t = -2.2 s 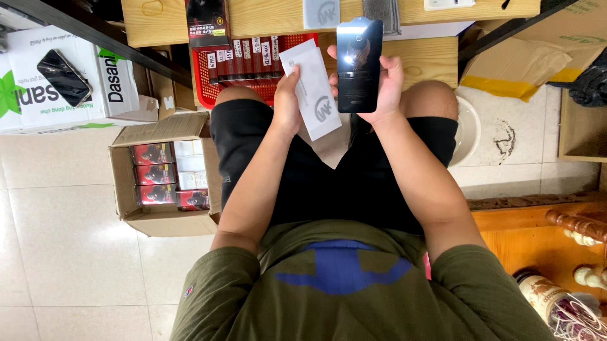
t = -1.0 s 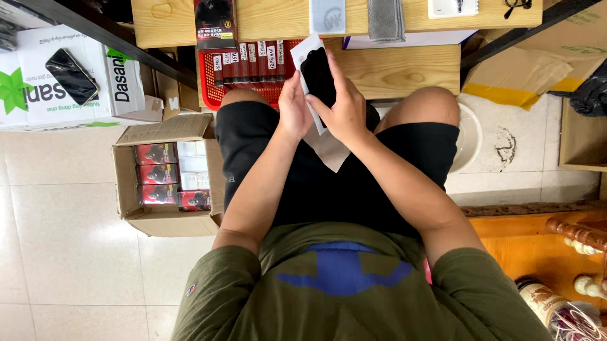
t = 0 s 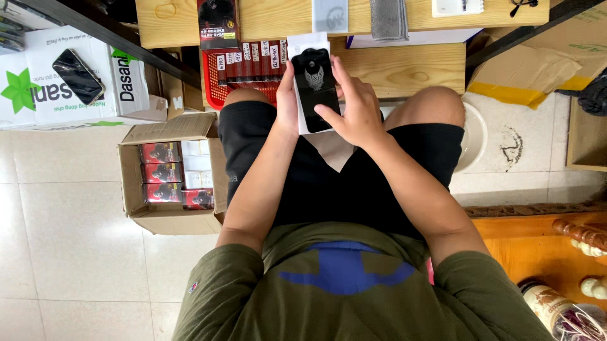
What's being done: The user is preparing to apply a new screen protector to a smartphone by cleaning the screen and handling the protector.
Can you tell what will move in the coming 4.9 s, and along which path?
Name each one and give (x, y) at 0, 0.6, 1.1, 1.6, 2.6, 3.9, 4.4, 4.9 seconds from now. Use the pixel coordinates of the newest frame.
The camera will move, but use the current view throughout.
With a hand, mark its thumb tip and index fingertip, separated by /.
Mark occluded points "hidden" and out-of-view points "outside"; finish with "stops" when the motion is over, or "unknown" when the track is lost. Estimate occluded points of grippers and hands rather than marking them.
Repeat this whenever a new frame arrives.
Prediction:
black glass screen protector with wing logo: (316, 90) (306, 81) (298, 76) (295, 76) (299, 84) (330, 133) (319, 124) (325, 136)
white paper sleeve with logo: (312, 84) (304, 79) (294, 76) (292, 75) (300, 82) (326, 131) (314, 117) (318, 131)
gray cleaning cloth: (390, 19) (390, 19) (390, 19) (390, 19) (390, 17) (335, 98) (325, 177) (356, 104)
left hand: (290, 60)/(328, 61) (279, 59)/(318, 48) (269, 57)/(312, 43) (269, 59)/(306, 38) (273, 63)/(316, 42) (315, 100)/(348, 87) (289, 102)/(339, 88) (300, 111)/(334, 96)
right hand: (319, 106)/(337, 60) (312, 125)/(328, 66) (306, 116)/(320, 79) (307, 113)/(316, 83) (397, 14)/(407, 8) (334, 109)/(321, 98) (325, 188)/(309, 179) (371, 122)/(370, 101)

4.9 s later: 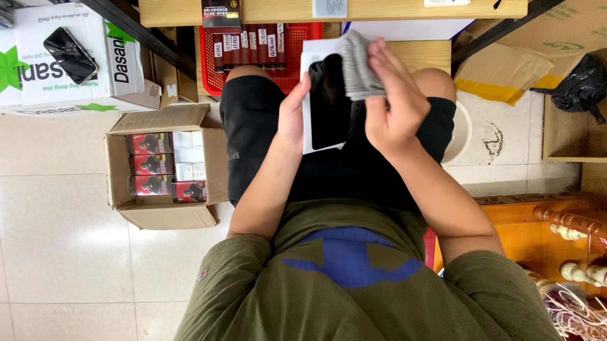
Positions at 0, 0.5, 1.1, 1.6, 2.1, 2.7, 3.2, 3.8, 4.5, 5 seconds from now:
black glass screen protector with wing logo: (329, 102) (321, 94) (308, 95) (321, 107) (305, 91) (327, 114) (328, 115) (323, 97) (318, 101) (309, 92)
white paper sleeve with logo: (322, 97) (315, 93) (302, 89) (318, 98) (299, 83) (317, 105) (318, 106) (318, 95) (313, 93) (304, 84)
gray cleaning cloth: (361, 66) (325, 109) (346, 139) (329, 91) (313, 151) (325, 92) (326, 89) (326, 119) (361, 72) (315, 120)
left hand: (307, 75)/(339, 63) (294, 74)/(338, 66) (281, 66)/(324, 48) (297, 77)/(323, 72) (276, 65)/(322, 49) (306, 88)/(326, 82) (308, 90)/(326, 79) (294, 76)/(337, 72) (293, 73)/(329, 63) (282, 66)/(330, 55)
right hand: (377, 79)/(377, 57) (322, 127)/(307, 117) (359, 137)/(348, 119) (318, 105)/(305, 94) (318, 161)/(306, 155) (336, 97)/(323, 87) (336, 101)/(325, 88) (318, 131)/(305, 126) (371, 89)/(366, 68) (311, 136)/(297, 129)

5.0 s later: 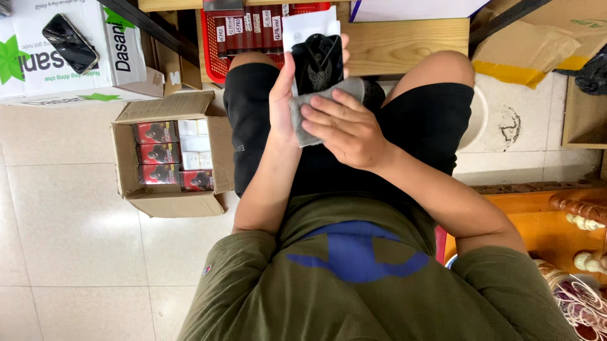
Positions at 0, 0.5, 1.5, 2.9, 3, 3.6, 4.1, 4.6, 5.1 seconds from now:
black glass screen protector with wing logo: (318, 81) (292, 72) (396, 36) (367, 59) (367, 59) (383, 50) (379, 45) (373, 47) (376, 49)
white paper sleeve with logo: (312, 72) (281, 65) (371, 40) (369, 50) (369, 50) (372, 48) (362, 33) (356, 32) (362, 46)
gray cleaning cloth: (324, 112) (343, 153) (389, 94) stops
left hand: (289, 53)/(340, 39) (249, 37)/(308, 13) outside (322, 0)/(415, 37) outside/(416, 34) (344, 2)/outside (377, 11)/outside (373, 12)/outside (351, 9)/outside
right hand: (319, 128)/(304, 120) (355, 139)/(344, 131) (396, 72)/(387, 69) (398, 73)/(391, 62) (398, 73)/(391, 62) (398, 73)/(390, 62) (397, 73)/(385, 69) (397, 73)/(385, 68) (398, 73)/(388, 62)

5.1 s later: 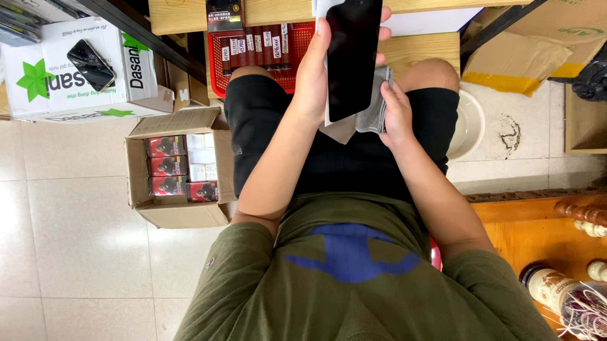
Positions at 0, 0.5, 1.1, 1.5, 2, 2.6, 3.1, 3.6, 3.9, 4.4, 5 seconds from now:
black glass screen protector with wing logo: (352, 57) (343, 64) (339, 63) (342, 69) (339, 69) (307, 62) (307, 57) (310, 59) (319, 68) (320, 72) (332, 84)
white paper sleeve with logo: (340, 54) (337, 59) (335, 58) (339, 60) (337, 57) (302, 53) (304, 48) (307, 51) (318, 57) (320, 60) (336, 78)
gray cleaning cloth: (375, 102) (375, 103) (373, 99) (372, 100) (374, 95) outside outside outside stops
left hand: (325, 22)/(372, 5) (305, 18)/(375, 17) (304, 17)/(365, 12) (304, 35)/(364, 19) (300, 34)/(358, 20) (281, 31)/(317, 21) (283, 27)/(318, 21) (286, 28)/(322, 22) (297, 36)/(337, 35) (296, 40)/(339, 40) (324, 43)/(356, 63)
right hand: (384, 82)/(376, 73) (384, 83)/(377, 71) (385, 82)/(377, 74) (385, 83)/(377, 74) (382, 84)/(380, 74) (396, 10)/outside outside outside (354, 10)/(346, 11) (379, 19)/(378, 21) (359, 73)/(340, 39)

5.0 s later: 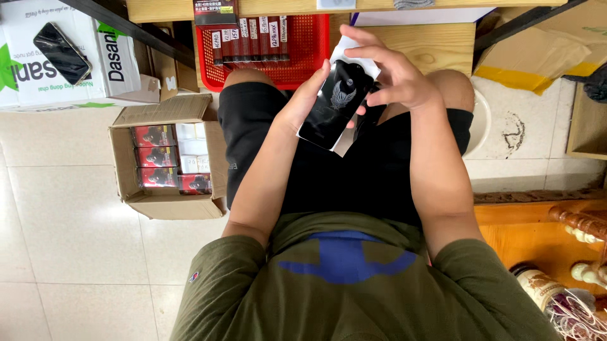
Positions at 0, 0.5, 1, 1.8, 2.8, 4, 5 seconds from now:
black glass screen protector with wing logo: (336, 104) (344, 114) (387, 76) (409, 45) (390, 45) (371, 48) (373, 45)
white paper sleeve with logo: (340, 97) (345, 114) (335, 83) (337, 120) (346, 131) (349, 114) (348, 112)
left hand: (329, 59)/(364, 77) (340, 76)/(369, 95) (331, 65)/(344, 63) (353, 86)/(356, 90) (364, 97)/(368, 96) (342, 70)/(341, 69) (340, 75)/(339, 77)
right hand: (367, 97)/(347, 56) (376, 117)/(346, 75) (428, 52)/(390, 26) (459, 11)/(405, 0) (433, 11)/(375, 7) (409, 13)/outside (413, 14)/outside

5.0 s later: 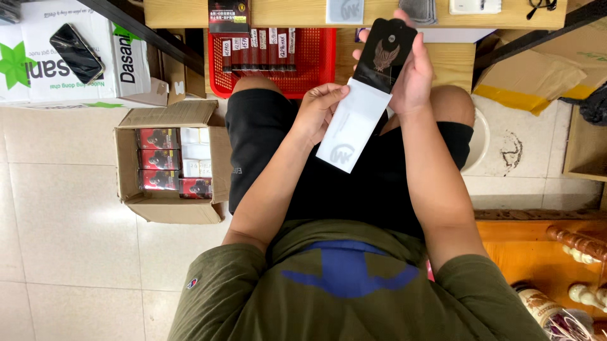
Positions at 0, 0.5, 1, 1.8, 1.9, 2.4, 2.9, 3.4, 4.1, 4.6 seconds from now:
black glass screen protector with wing logo: (380, 65) (387, 68) (406, 61) (393, 65) (390, 65) (388, 66) (404, 55) (387, 91) (387, 95) (391, 98)
white paper sleeve with logo: (354, 126) (361, 122) (360, 134) (357, 128) (357, 126) (358, 122) (356, 125) (328, 109) (328, 112) (329, 117)
left hand: (348, 92)/(346, 93) (352, 96)/(352, 92) (359, 119)/(360, 110) (354, 104)/(350, 107) (353, 104)/(350, 107) (348, 100)/(348, 98) (353, 114)/(350, 104) (335, 103)/(333, 95) (334, 104)/(333, 95) (338, 109)/(339, 101)
right hand: (418, 39)/(396, 16) (426, 37)/(406, 14) (452, 30)/(412, 16) (432, 36)/(408, 18) (428, 38)/(406, 18) (427, 36)/(406, 15) (450, 30)/(428, 9) (403, 56)/(372, 42) (389, 65)/(370, 42) (383, 68)/(363, 51)

